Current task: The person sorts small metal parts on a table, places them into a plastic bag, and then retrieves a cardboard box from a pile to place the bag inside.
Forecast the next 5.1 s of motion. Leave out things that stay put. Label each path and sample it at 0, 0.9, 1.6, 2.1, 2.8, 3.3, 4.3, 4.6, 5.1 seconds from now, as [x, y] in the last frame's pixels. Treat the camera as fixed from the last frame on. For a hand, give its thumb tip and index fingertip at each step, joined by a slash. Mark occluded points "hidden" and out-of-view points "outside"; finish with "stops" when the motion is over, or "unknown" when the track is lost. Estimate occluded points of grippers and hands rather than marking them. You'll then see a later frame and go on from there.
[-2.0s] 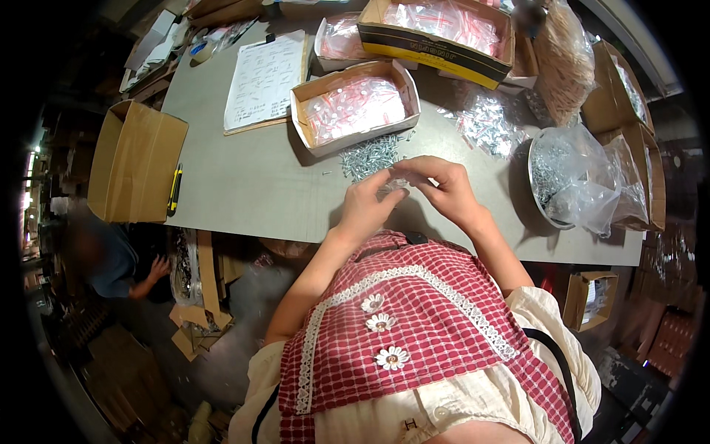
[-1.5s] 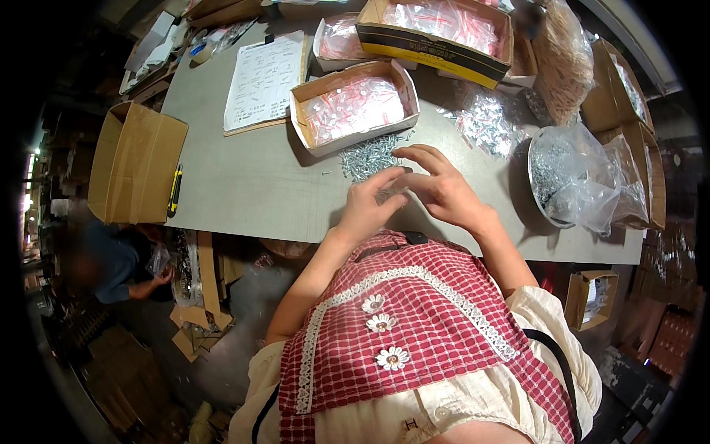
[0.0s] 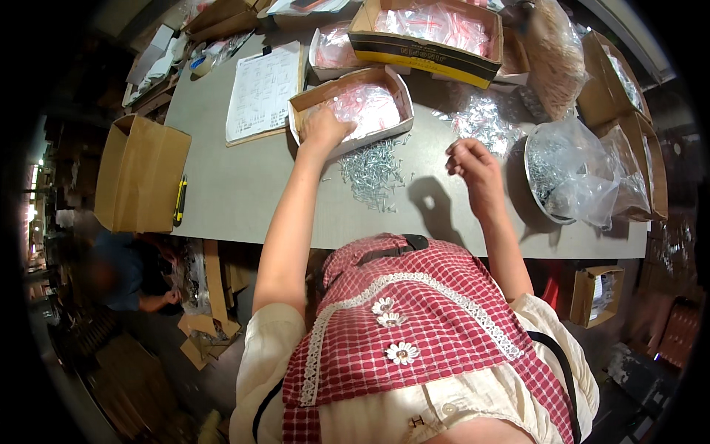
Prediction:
small clear zip bag: hidden [398, 181] [398, 186] [411, 209] [421, 187] [421, 179] [376, 185] [377, 186] [385, 188]
left hand: [343, 123]/[329, 119] [394, 170]/[392, 164] [393, 180]/[387, 171] [411, 196]/[410, 210] [415, 194]/[414, 175] [409, 192]/[410, 185] [382, 186]/[375, 175] [385, 189]/[378, 176] [393, 192]/[386, 177]
right hand: [461, 149]/[454, 150] [407, 177]/[407, 171] [407, 195]/[420, 198] [416, 203]/[425, 210] [425, 174]/[435, 185] [415, 177]/[424, 176] [421, 150]/[407, 157] [420, 159]/[409, 157] [423, 145]/[403, 152]

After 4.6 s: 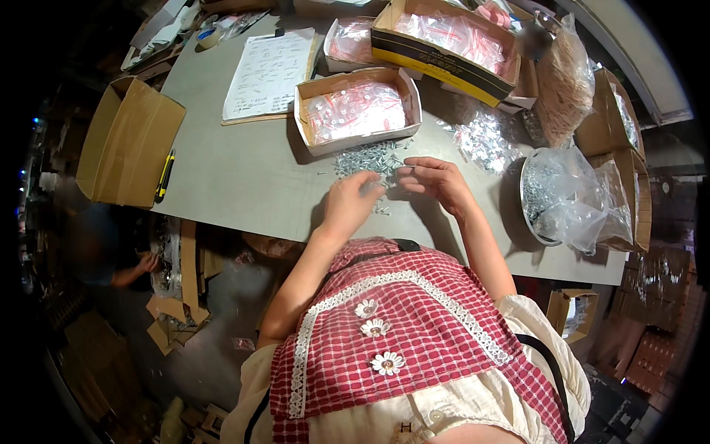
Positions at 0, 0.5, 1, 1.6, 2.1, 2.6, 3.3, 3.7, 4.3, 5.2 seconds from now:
small clear zip bag: [374, 186] [381, 189] [389, 187] [391, 186] [389, 189] [415, 170] [402, 173] [395, 185] [392, 191] hidden
left hand: [382, 190]/[376, 176] [389, 194]/[384, 178] [398, 193]/[404, 174] [401, 197]/[402, 176] [399, 198]/[401, 175] [400, 183]/[405, 175] [397, 174]/[393, 171] [391, 185]/[385, 184] [386, 170]/[387, 177] [355, 114]/[347, 115]
right hand: [419, 165]/[407, 161] [427, 152]/[405, 156] [422, 145]/[385, 168] [433, 146]/[416, 139] [411, 195]/[401, 184] [433, 164]/[430, 161] [412, 175]/[408, 165] [401, 182]/[405, 185] [413, 188]/[406, 195] [416, 192]/[408, 187]

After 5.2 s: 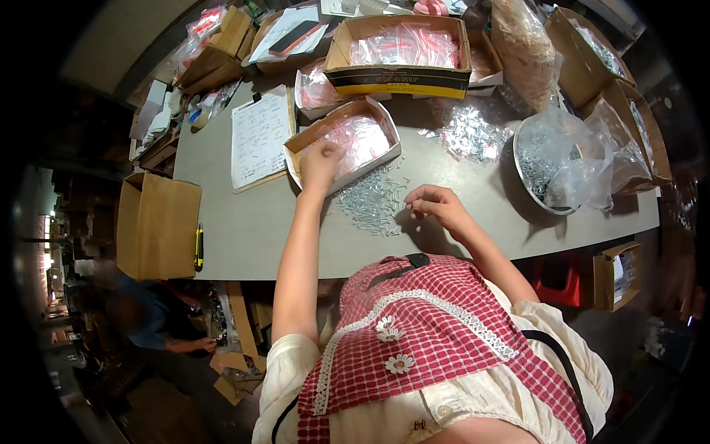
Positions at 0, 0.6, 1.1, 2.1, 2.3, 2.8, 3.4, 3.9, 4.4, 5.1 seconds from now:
small clear zip bag: hidden hidden [365, 167] [394, 213] [396, 226] [395, 213] [391, 213] [388, 214] [389, 216] [396, 215]
left hand: [343, 152]/[337, 154] [341, 155]/[332, 164] [345, 152]/[364, 138] [390, 208]/[388, 210] [395, 220]/[395, 230] [398, 220]/[392, 199] [394, 219]/[386, 201] [392, 218]/[385, 203] [396, 220]/[390, 205] [400, 223]/[393, 204]
right hand: [415, 206]/[408, 204] [404, 207]/[398, 204] [380, 170]/[376, 164] [392, 217]/[405, 220] [400, 226]/[408, 231] [400, 209]/[408, 215] [402, 199]/[408, 209] [412, 194]/[404, 186] [432, 204]/[427, 197] [411, 208]/[410, 201]

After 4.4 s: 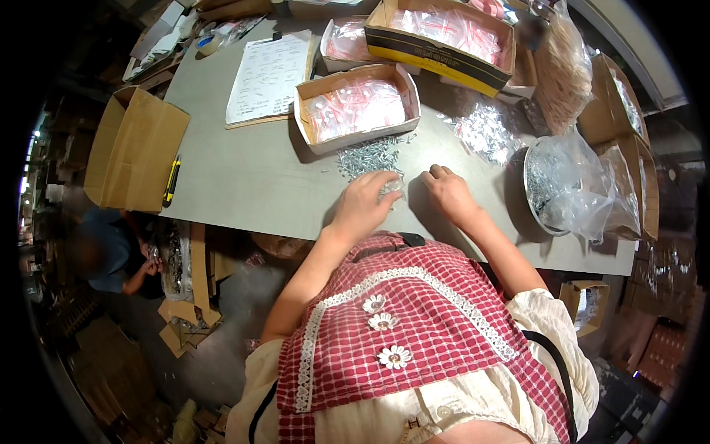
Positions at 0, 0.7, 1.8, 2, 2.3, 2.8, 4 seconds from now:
left hand: [398, 194]/[395, 177] [402, 198]/[401, 177] [381, 183]/[380, 163] [397, 179]/[396, 171] [396, 184]/[393, 188] [385, 132]/[378, 133] [387, 148]/[387, 156]
right hand: [432, 188]/[429, 181] [419, 185]/[420, 178] [427, 174]/[427, 170] [415, 178]/[417, 174] [402, 191]/[403, 192] [471, 149]/[466, 153] [409, 150]/[407, 148]

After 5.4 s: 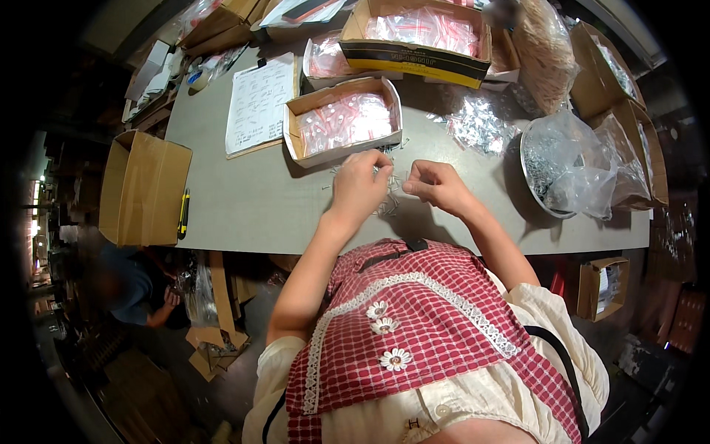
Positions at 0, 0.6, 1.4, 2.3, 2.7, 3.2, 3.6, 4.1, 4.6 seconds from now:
small clear zip bag: [397, 178] [405, 203] [374, 189] [373, 192] [386, 195] [390, 193] [390, 183] [398, 203] hidden
left hand: [391, 168]/[386, 164] [404, 193]/[402, 203] [384, 188]/[372, 174] [385, 190]/[374, 178] [396, 199]/[388, 183] [401, 203]/[393, 181] [389, 192]/[385, 176] [392, 186]/[393, 189] [383, 147]/[382, 151]
right hand: [405, 189]/[416, 190] [409, 194]/[414, 203] [397, 198]/[408, 192] [410, 191]/[405, 183] [426, 187]/[426, 179] [416, 189]/[403, 177] [422, 176]/[416, 168] [405, 188]/[403, 192] [445, 146]/[441, 153]

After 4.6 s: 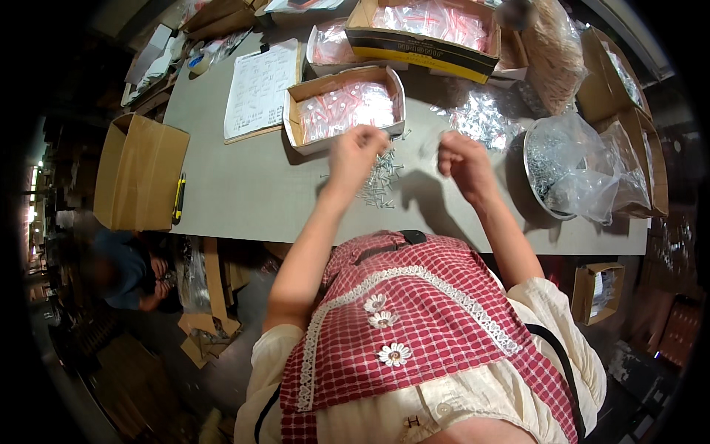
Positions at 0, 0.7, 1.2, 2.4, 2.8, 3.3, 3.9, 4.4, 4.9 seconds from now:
small clear zip bag: hidden hidden [326, 113] [389, 177] [394, 180] [392, 185] [395, 196] [397, 178] [379, 178]
left hand: [384, 137]/[382, 141] [339, 108]/[330, 113] [327, 114]/[327, 103] [387, 171]/[383, 169] [387, 176]/[385, 171] [389, 176]/[393, 187] [393, 189]/[396, 195] [402, 189]/[399, 160] [385, 179]/[375, 162]
right hand: [448, 138]/[442, 146] [421, 150]/[418, 152] [415, 160]/[411, 152] [398, 170]/[393, 166] [400, 184]/[408, 187] [391, 192]/[409, 193] [401, 193]/[409, 198] [404, 173]/[412, 180] [416, 143]/[402, 131]

